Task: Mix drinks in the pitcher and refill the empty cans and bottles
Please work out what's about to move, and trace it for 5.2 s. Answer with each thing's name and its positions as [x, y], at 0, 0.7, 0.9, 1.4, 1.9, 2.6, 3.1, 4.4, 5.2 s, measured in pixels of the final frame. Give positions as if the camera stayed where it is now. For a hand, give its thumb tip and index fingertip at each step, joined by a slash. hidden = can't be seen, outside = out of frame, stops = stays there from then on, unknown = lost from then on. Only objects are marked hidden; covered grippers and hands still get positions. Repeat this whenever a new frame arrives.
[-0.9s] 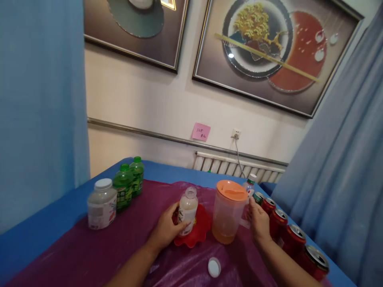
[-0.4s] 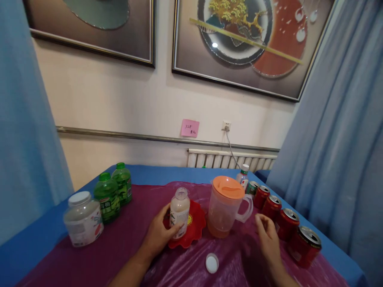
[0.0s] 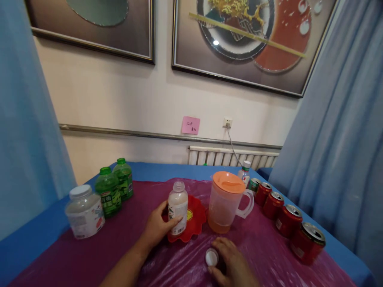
small clear bottle with white label: [178, 209] [180, 211] [181, 211] [189, 219] [188, 223] stops
white bottle cap: [211, 257] [200, 216] [199, 207] [206, 214] [204, 218] stops
left hand: [181, 217]/[177, 203] [182, 222]/[180, 201] [183, 226]/[180, 201] [189, 237]/[189, 208] [188, 238]/[190, 211] [189, 239]/[191, 211] stops
right hand: [215, 269]/[209, 246] [199, 221]/[197, 207] [198, 213]/[201, 199] [201, 225]/[209, 212] [200, 228]/[201, 210] [203, 227]/[205, 209] [205, 229]/[206, 205] [205, 226]/[204, 205] [203, 229]/[204, 209]

